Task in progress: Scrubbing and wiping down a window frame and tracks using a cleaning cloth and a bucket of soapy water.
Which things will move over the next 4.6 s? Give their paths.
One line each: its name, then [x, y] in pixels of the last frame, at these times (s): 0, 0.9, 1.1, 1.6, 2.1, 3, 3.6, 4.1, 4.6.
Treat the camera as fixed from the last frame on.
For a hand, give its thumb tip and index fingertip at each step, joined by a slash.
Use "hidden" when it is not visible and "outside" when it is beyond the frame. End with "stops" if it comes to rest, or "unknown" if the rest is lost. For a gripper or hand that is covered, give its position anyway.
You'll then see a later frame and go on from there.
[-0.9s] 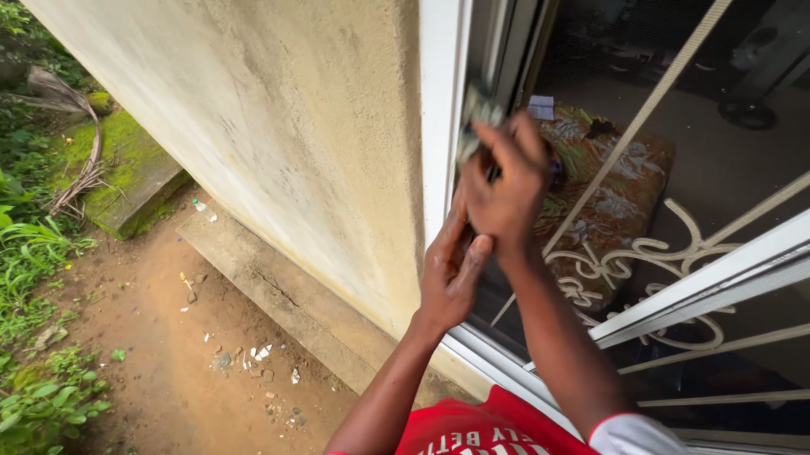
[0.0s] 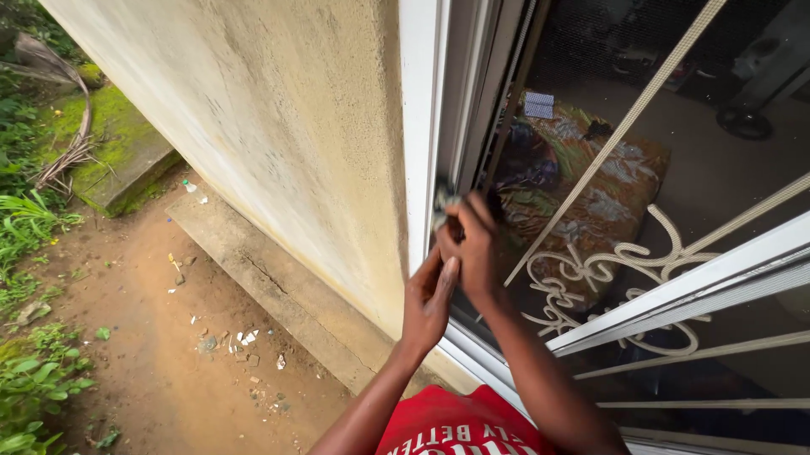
blue and yellow patterned cleaning cloth: [445, 206] [445, 210] [440, 180] [432, 178] [426, 243] [472, 213] [475, 211] [451, 212] hidden
left hand: [455, 263]/[446, 232] [467, 275]/[443, 223] [475, 255]/[439, 200] [448, 196]/[427, 151] [420, 264]/[421, 240] [472, 263]/[457, 232] [475, 274]/[454, 242] [448, 281]/[431, 251] [436, 289]/[424, 260]
right hand: [446, 223]/[449, 213] [453, 230]/[460, 216] [438, 211]/[454, 198] [432, 195]/[446, 194] [433, 250]/[439, 244] [452, 218]/[473, 219] [454, 217]/[477, 227] [438, 224]/[455, 230] [447, 170]/[456, 172]

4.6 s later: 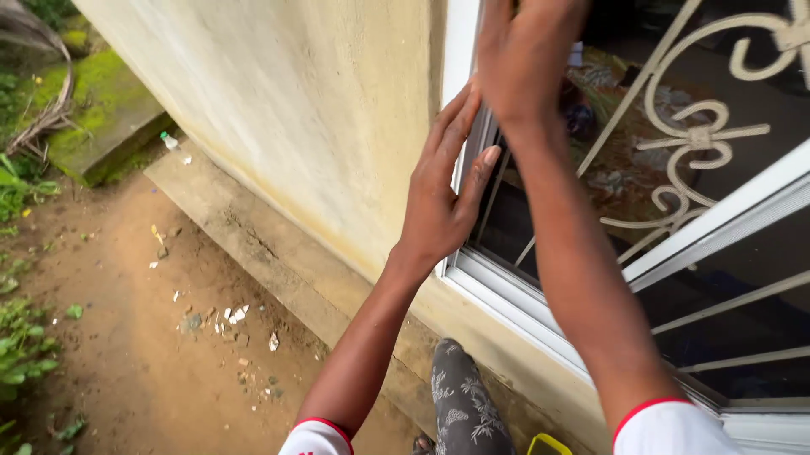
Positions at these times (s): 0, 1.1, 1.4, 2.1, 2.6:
blue and yellow patterned cleaning cloth: hidden [492, 72] [481, 33] [474, 37] [455, 198]
left hand: [493, 148]/[479, 92] [438, 183]/[463, 117] [458, 129]/[454, 70] [466, 139]/[460, 78] [454, 219]/[457, 190]
right hand: [497, 1]/[507, 12] [464, 130]/[470, 75] [450, 97]/[464, 40] [458, 120]/[465, 49] [459, 215]/[460, 186]

